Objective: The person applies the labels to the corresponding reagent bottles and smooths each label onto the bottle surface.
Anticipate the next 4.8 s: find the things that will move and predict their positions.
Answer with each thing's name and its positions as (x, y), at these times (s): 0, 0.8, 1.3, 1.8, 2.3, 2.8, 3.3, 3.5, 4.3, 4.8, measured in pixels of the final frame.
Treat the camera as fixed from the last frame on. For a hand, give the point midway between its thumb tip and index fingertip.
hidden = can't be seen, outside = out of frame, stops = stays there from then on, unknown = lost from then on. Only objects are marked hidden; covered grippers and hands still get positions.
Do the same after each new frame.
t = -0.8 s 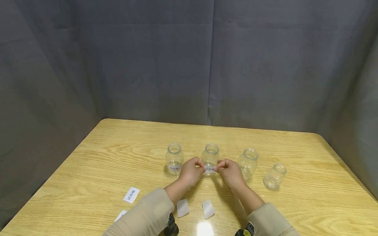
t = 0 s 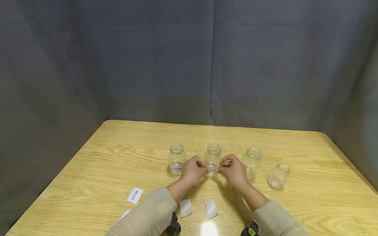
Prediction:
left hand: (207, 166) (209, 164) (209, 163) (206, 166) (203, 174) (184, 179) (161, 182) (156, 185) (137, 190) (138, 193)
right hand: (218, 162) (218, 161) (218, 161) (221, 168) (213, 174) (197, 177) (182, 181) (179, 184) (157, 186) (154, 185)

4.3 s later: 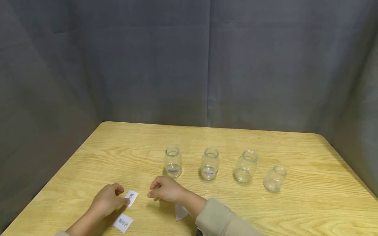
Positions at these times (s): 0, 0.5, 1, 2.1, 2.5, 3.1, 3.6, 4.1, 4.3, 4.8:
white printed label: (131, 198) (132, 198) (135, 198) (136, 198) (139, 193) (155, 185) (171, 180) (185, 177) (188, 179) (193, 185)
left hand: (132, 192) (133, 196) (136, 194) (139, 194) (143, 188) (156, 177) (171, 173) (181, 170) (183, 173) (185, 178)
right hand: (152, 189) (149, 188) (146, 189) (147, 190) (146, 186) (161, 177) (173, 174) (186, 170) (189, 172) (194, 177)

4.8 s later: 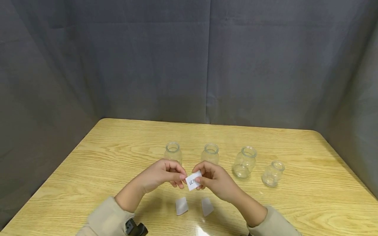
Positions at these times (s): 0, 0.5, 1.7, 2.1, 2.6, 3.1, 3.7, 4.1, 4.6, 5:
white printed label: (194, 180) (197, 181) (198, 175) (196, 173) (197, 180) (204, 180) (206, 185) (209, 180) (227, 177) (234, 178)
white label backing paper: hidden hidden hidden hidden hidden (195, 180) (196, 182) (199, 182) (209, 193) (220, 200)
left hand: (186, 174) (189, 176) (191, 172) (190, 172) (197, 176) (195, 174) (193, 174) (193, 177) (208, 186) (219, 192)
right hand: (195, 173) (196, 174) (200, 168) (201, 172) (197, 178) (203, 174) (207, 180) (213, 175) (227, 173) (233, 175)

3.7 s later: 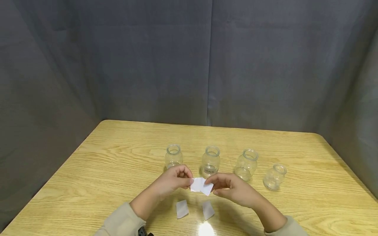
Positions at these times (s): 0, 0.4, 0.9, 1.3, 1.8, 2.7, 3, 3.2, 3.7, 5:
white printed label: (207, 187) (211, 183) (228, 180) (235, 181) (244, 185) (248, 185) (246, 182) (247, 182) (246, 177) (245, 175)
white label backing paper: (197, 185) (200, 185) (210, 196) (221, 203) (224, 216) stops
left hand: (193, 177) (194, 179) (209, 189) (220, 195) (231, 196) (240, 179) (239, 177) (239, 177) (239, 174) (237, 171)
right hand: (208, 183) (215, 177) (228, 176) (235, 178) (245, 179) (246, 175) (248, 176) (250, 176) (250, 174) (249, 172)

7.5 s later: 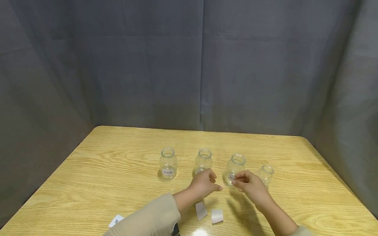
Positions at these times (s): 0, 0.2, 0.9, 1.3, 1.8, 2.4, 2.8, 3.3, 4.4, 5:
white printed label: (116, 221) (116, 221) (116, 221) (116, 221) (121, 225) (124, 222) (127, 214) (148, 190) (184, 166) (191, 173)
white label backing paper: (217, 216) (217, 216) (217, 216) (211, 224) (196, 223) (197, 223) (198, 223) (199, 222) (217, 214) (217, 214)
left hand: (218, 181) (211, 183) (172, 182) (147, 192) (127, 207) (130, 211) (133, 202) (152, 181) (181, 168) (187, 168)
right hand: (231, 175) (221, 175) (188, 183) (172, 189) (157, 195) (155, 198) (147, 202) (157, 189) (187, 166) (194, 167)

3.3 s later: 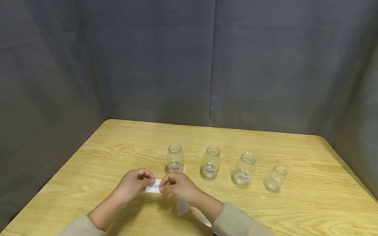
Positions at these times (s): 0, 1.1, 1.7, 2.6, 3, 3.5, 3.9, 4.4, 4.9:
white printed label: (154, 186) (190, 164) (197, 172) (203, 181) (204, 182) (203, 176) (203, 177) (203, 181) (209, 185)
white label backing paper: (204, 221) (223, 215) stops
left hand: (158, 177) (188, 165) (193, 166) (197, 173) (197, 176) (196, 173) (199, 175) (203, 177) (203, 178)
right hand: (163, 185) (194, 163) (201, 165) (203, 172) (204, 172) (208, 169) (207, 174) (202, 178) (207, 178)

